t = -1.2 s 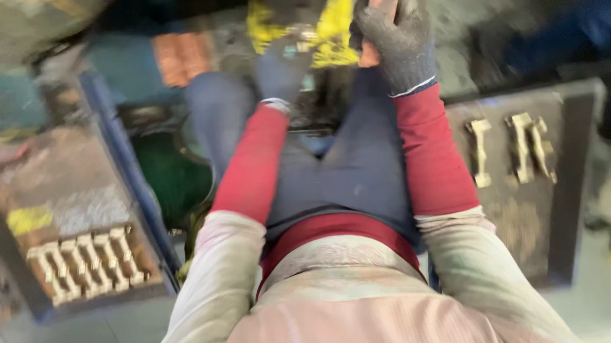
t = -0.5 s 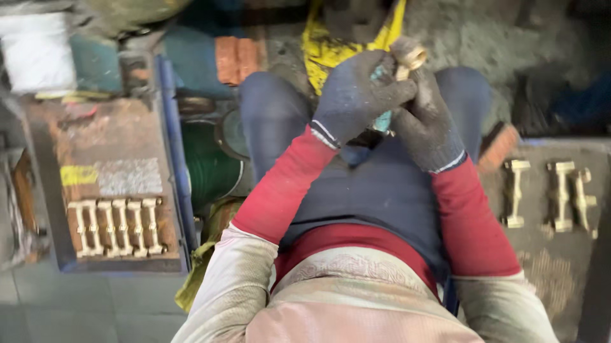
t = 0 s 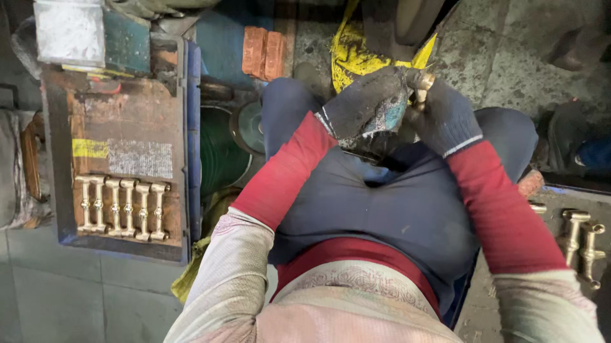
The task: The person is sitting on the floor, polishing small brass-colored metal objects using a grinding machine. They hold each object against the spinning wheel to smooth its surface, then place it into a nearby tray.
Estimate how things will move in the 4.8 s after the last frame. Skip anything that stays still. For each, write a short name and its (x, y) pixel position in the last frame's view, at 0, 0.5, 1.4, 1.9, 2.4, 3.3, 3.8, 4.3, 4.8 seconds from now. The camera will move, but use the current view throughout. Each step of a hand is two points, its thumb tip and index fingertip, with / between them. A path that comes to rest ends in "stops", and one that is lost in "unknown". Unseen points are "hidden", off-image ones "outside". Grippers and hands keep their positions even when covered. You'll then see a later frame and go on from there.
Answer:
brass double-ended fitting: (419, 97) (408, 71) (396, 84) (382, 103) (380, 88) (404, 96) (411, 73) (411, 80) (400, 97)
teal and white rag: (390, 114) (394, 105) (386, 103) (374, 99) (377, 107) (383, 123) (394, 107) (393, 104) (388, 106)
left hand: (406, 85)/(414, 98) (390, 85)/(396, 83) (385, 77)/(389, 75) (382, 71)/(385, 74) (368, 65)/(377, 65) (399, 106)/(404, 92) (395, 82)/(401, 84) (394, 78)/(396, 82) (392, 81)/(392, 85)
right hand: (410, 111)/(407, 83) (428, 59)/(420, 54) (390, 120)/(392, 84) (367, 116)/(378, 110) (367, 115)/(369, 98) (378, 127)/(368, 115) (425, 71)/(428, 66) (421, 94)/(424, 80) (374, 119)/(373, 100)

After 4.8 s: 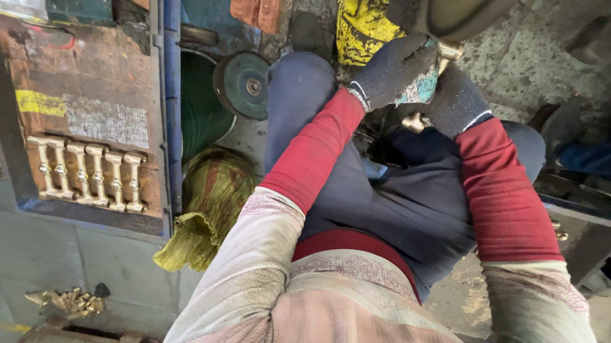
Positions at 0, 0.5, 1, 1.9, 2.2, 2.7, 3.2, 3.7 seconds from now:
brass double-ended fitting: (436, 78) (421, 89) (413, 81) (435, 60) (434, 59) (427, 55) (451, 140) (457, 189)
teal and white rag: (420, 86) (409, 80) (409, 84) (410, 92) (413, 82) (414, 71) (415, 179) (417, 227)
left hand: (432, 57)/(429, 61) (426, 51)/(431, 51) (419, 34)/(425, 49) (431, 70)/(432, 62) (433, 54)/(433, 53) (429, 42)/(431, 54) (445, 161)/(464, 117) (458, 209)/(479, 160)
right hand: (401, 100)/(403, 75) (409, 90)/(401, 76) (414, 61)/(411, 62) (433, 78)/(438, 64) (432, 67)/(433, 50) (412, 88)/(416, 67) (437, 139)/(459, 129) (443, 170)/(458, 158)

